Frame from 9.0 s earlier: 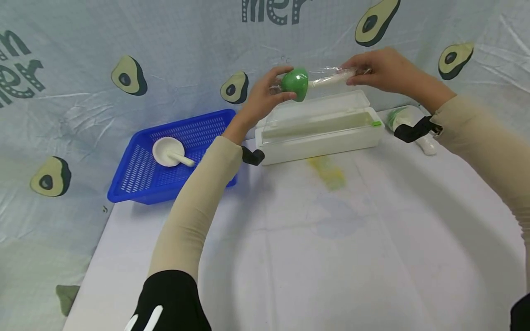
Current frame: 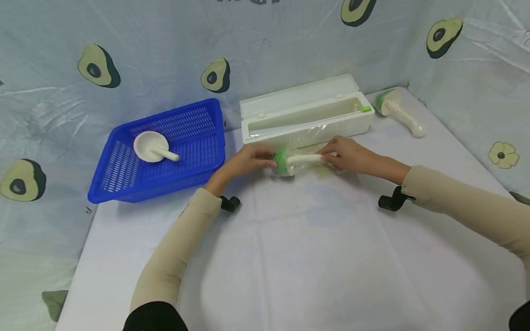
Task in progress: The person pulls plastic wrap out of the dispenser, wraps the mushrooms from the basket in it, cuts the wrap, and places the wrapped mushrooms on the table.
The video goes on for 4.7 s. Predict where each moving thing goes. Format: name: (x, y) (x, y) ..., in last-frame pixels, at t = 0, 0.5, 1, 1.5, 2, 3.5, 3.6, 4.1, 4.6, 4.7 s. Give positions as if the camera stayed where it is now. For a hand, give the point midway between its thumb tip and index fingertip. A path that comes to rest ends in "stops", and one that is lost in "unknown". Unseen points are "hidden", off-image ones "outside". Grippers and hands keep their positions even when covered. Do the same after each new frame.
left hand: (274, 160) (278, 163) (286, 165) (285, 166) (281, 165) (257, 127) stops
right hand: (317, 157) (325, 165) (327, 165) (324, 169) (323, 163) (325, 170) (326, 170) (359, 113) (360, 111) unknown

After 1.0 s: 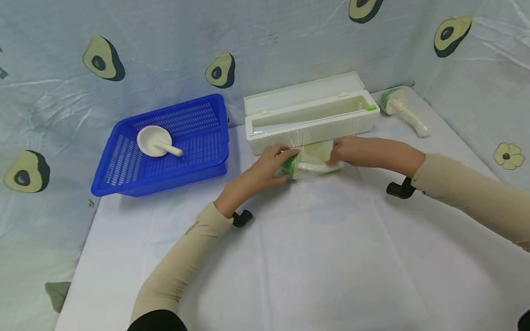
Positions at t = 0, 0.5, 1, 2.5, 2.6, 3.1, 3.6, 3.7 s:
left hand: (290, 162) (289, 164) (284, 163) (261, 124) stops
right hand: (331, 163) (327, 167) (327, 161) (329, 168) (330, 168) (364, 112) (365, 110) unknown

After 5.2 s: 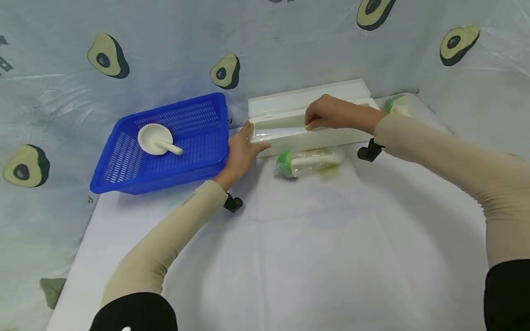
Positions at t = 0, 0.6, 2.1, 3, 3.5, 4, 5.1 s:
green-capped toy mushroom: (301, 163) (301, 163) (288, 165) (288, 165) (286, 161) (288, 167) (288, 166)
sheet of clear plastic wrap: (312, 157) (312, 157) (284, 161) (280, 162) (278, 159) (281, 164) (283, 164)
white plastic wrap dispenser box: (312, 120) (313, 106) (314, 117) stops
small green slide cutter: (307, 127) hidden hidden hidden hidden hidden (255, 137)
left hand: (259, 133) (257, 132) (268, 145) (263, 153) (263, 152) (262, 151) (272, 165)
right hand: (309, 128) (255, 139) (287, 165) (281, 163) (284, 164) (273, 161) (284, 167)

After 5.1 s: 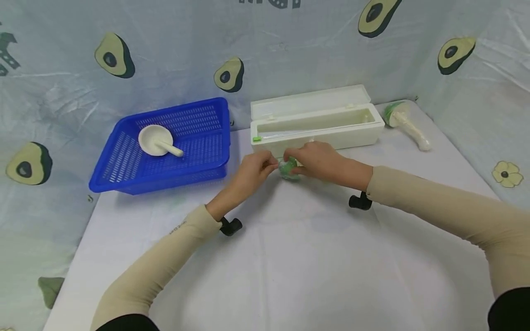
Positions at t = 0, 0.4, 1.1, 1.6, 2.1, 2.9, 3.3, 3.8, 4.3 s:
green-capped toy mushroom: (290, 167) (295, 164) (295, 165) (293, 166) (299, 163) (317, 161) (319, 162) (317, 172) (311, 168)
sheet of clear plastic wrap: (285, 165) (294, 163) (294, 164) (293, 165) (302, 162) (324, 158) (325, 159) (325, 173) (319, 170)
left hand: (275, 166) (285, 171) (281, 168) (282, 170) (290, 164) (305, 166) (312, 163) (313, 160) (305, 169)

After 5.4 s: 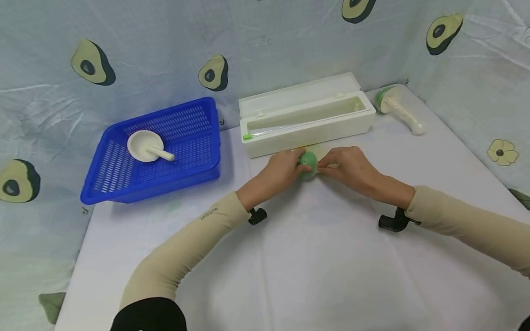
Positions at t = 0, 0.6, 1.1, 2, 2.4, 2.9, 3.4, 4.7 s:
green-capped toy mushroom: (309, 164) (308, 158) (311, 155) (306, 156) (306, 156) (288, 152) (296, 150) (414, 104)
sheet of clear plastic wrap: (312, 166) (309, 161) (317, 154) (312, 155) (311, 157) (294, 152) (301, 150) (419, 105)
left hand: (307, 162) (300, 157) (299, 162) (293, 156) (291, 157) (277, 153) (280, 147) (387, 103)
right hand: (314, 170) (316, 171) (328, 147) (322, 155) (325, 154) (307, 147) (318, 146) (444, 112)

